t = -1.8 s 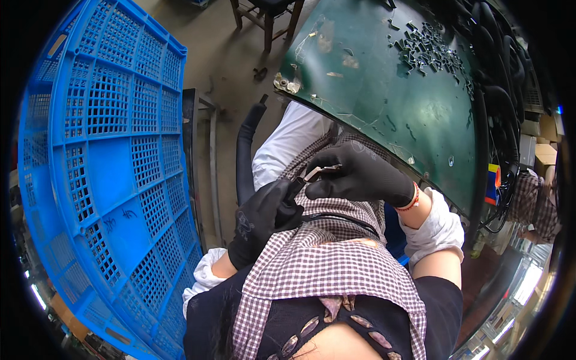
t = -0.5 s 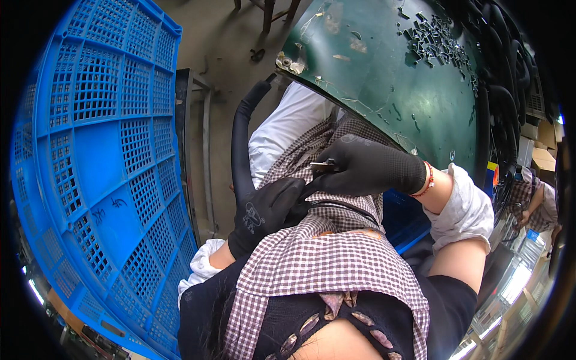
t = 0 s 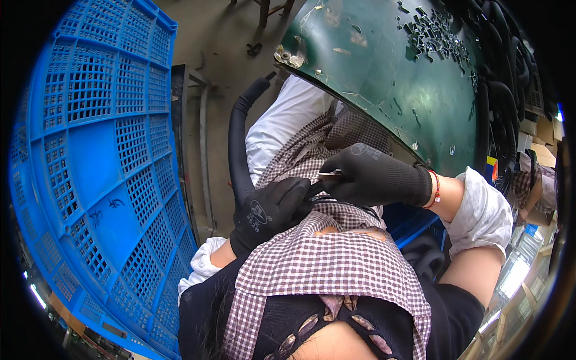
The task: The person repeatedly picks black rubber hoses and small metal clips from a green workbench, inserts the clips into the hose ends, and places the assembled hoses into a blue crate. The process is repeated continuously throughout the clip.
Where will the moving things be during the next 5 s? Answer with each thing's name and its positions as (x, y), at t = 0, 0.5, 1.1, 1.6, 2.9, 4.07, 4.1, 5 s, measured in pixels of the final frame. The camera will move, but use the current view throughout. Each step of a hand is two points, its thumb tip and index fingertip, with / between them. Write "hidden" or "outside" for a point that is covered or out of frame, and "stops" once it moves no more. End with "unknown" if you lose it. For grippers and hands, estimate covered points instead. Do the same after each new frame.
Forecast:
black foam-covered curved hose: (239, 164) (238, 165) (239, 165) (239, 165) (238, 163) (201, 229) (214, 230) (254, 137)
flat metal tool with forked tip: (333, 174) (332, 177) (338, 192) (344, 193) (366, 166) hidden hidden (402, 52)
left hand: (307, 207)/(305, 182) (307, 207)/(307, 182) (307, 211)/(305, 180) (307, 214)/(305, 183) (305, 211)/(296, 181) (60, 310)/(72, 318) (57, 291)/(64, 300) (269, 155)/(252, 115)
right hand: (329, 190)/(332, 182) (323, 196)/(333, 187) (338, 195)/(327, 178) (340, 199)/(322, 175) (358, 182)/(346, 173) (330, 117)/(323, 85) (333, 117)/(326, 91) (412, 59)/(410, 58)

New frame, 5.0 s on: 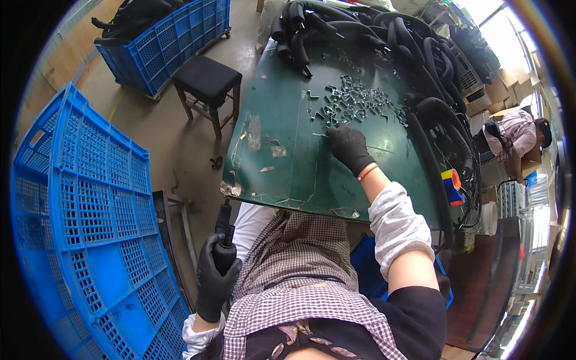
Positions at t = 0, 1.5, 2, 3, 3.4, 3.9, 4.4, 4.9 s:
black foam-covered curved hose: (223, 252) (205, 263) (206, 261) (215, 262) (216, 262) (219, 262) (217, 262) (226, 262)
flat metal tool with forked tip: (324, 135) hidden (270, 222) (275, 244) (311, 218) (311, 218) (286, 211) (268, 276)
small metal spring clip: hidden (278, 245) (257, 239) (268, 267) (271, 266) hidden hidden hidden
left hand: (238, 262)/(217, 236) (276, 265)/(255, 241) (267, 272)/(249, 248) (275, 280)/(262, 261) (279, 281)/(269, 262) (284, 289)/(280, 270) (280, 283)/(262, 255) (275, 284)/(240, 249)
right hand: (333, 138)/(332, 137) (279, 258)/(276, 247) (262, 250)/(256, 241) (276, 257)/(275, 247) (295, 253)/(286, 251) (288, 268)/(288, 264) (289, 239)/(288, 224) (268, 277)/(259, 268)

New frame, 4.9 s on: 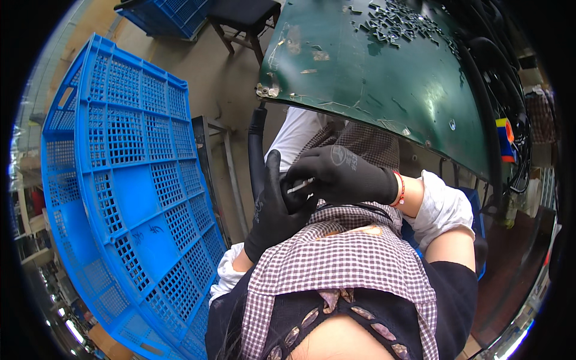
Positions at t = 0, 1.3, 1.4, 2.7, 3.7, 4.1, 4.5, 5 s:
black foam-covered curved hose: (257, 166) hidden hidden (464, 245) hidden hidden hidden hidden
black foam-covered curved hose: hidden hidden hidden hidden outside (395, 9) (393, 33) (391, 45)
flat metal tool with forked tip: (303, 185) (443, 147) (475, 174) hidden (444, 66) (459, 104) (451, 177) (435, 176)
small metal spring clip: hidden hidden hidden hidden hidden (447, 79) (437, 143) (421, 171)
left hand: (311, 199)/(274, 152) (482, 175)/(510, 166) (523, 205)/(538, 207) (360, 42)/(370, 29) outside (419, 113)/(429, 96) (420, 152)/(425, 126) (403, 171)/(423, 164)
right hand: (303, 187)/(294, 175) (417, 215)/(424, 155) (463, 207)/(486, 164) (472, 248)/(475, 247) (432, 52)/(435, 49) (448, 89)/(451, 87) (434, 167)/(443, 154) (422, 178)/(417, 163)

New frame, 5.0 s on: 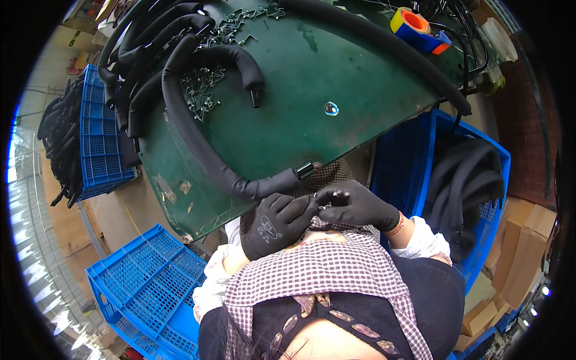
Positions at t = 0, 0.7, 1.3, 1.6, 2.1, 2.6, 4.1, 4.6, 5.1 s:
black foam-covered curved hose: (196, 144) (196, 144) (192, 150) (185, 160) (183, 165) (182, 163) (176, 171) (219, 216) (178, 205)
flat metal tool with forked tip: (342, 194) (347, 190) (338, 165) (322, 178) (309, 186) (291, 179) (325, 78) (336, 87) (288, 162)
small metal spring clip: (321, 207) (324, 203) (305, 159) (293, 165) (284, 168) hidden hidden hidden hidden
left hand: (304, 221)/(315, 203) (309, 210)/(319, 193) (284, 186)/(281, 158) (287, 190)/(279, 163) (283, 187)/(275, 168) (276, 188)/(273, 172) (241, 222)/(230, 209) (79, 237)/(76, 216) (300, 203)/(289, 167)
right hand: (323, 217)/(313, 201) (329, 207)/(319, 190) (319, 172)/(304, 145) (312, 184)/(295, 148) (305, 185)/(293, 159) (296, 179)/(282, 170) (330, 103)/(328, 88) (317, 105)/(308, 99) (291, 171)/(290, 160)

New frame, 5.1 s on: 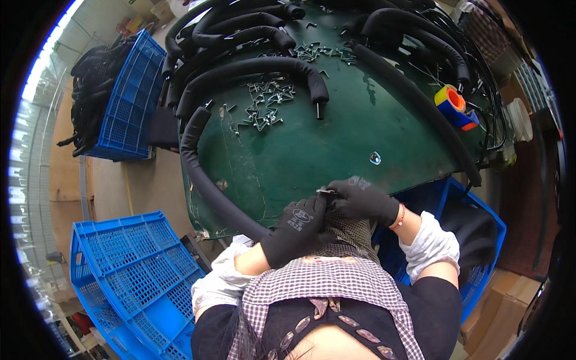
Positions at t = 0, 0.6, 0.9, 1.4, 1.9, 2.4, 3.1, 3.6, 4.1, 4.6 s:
black foam-covered curved hose: (212, 196) (209, 191) (210, 195) (218, 205) (216, 198) (212, 200) (215, 203) (237, 193) (238, 186) (241, 185)
flat metal tool with forked tip: (328, 192) (290, 123) (314, 222) (338, 242) (351, 220) (338, 211) (329, 225) (335, 226) (333, 219) (347, 217)
small metal spring clip: hidden hidden hidden (324, 254) (326, 224) (317, 207) (313, 211) (323, 212) (327, 213) (330, 214)
left hand: (328, 229)/(329, 196) (304, 229)/(302, 205) (305, 241)/(303, 223) (313, 262)/(316, 250) (304, 234)/(306, 209) (293, 234)/(292, 209) (293, 235)/(293, 217) (308, 232)/(310, 211) (309, 237)/(313, 217) (312, 235)/(322, 213)
right hand: (328, 200)/(329, 190) (291, 126)/(295, 124) (310, 226)/(311, 216) (327, 259)/(316, 235) (333, 236)/(330, 220) (327, 218)/(321, 197) (326, 227)/(313, 204) (328, 234)/(326, 215) (317, 239)/(316, 225) (331, 227)/(331, 210)

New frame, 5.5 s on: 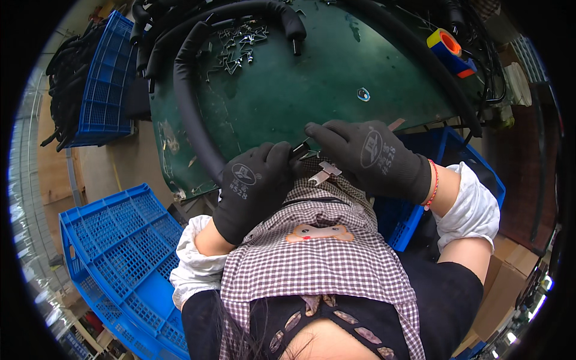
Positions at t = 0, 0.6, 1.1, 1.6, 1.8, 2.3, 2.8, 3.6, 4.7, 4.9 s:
black foam-covered curved hose: (197, 133) (197, 133) (198, 136) (197, 139) (195, 141) (196, 165) (196, 165) (189, 144) (229, 94) (233, 86)
flat metal tool with forked tip: (331, 169) (330, 135) (354, 145) (353, 147) (351, 148) (352, 194) (351, 194) (349, 167) (401, 151) (360, 134)
left hand: (294, 162)/(285, 155) (288, 168)/(284, 152) (292, 173)/(286, 157) (289, 178)/(284, 166) (281, 183)/(279, 170) (290, 231)/(286, 218) (295, 239)/(294, 223) (277, 195)/(287, 177) (321, 185)/(342, 161) (324, 183)/(320, 176)
right hand: (330, 159)/(316, 128) (328, 147)/(321, 120) (346, 157)/(344, 147) (342, 160)/(334, 148) (339, 167)/(329, 151) (344, 214)/(343, 207) (339, 215)/(339, 207) (326, 188)/(320, 176) (397, 163)/(388, 118) (341, 156)/(333, 143)

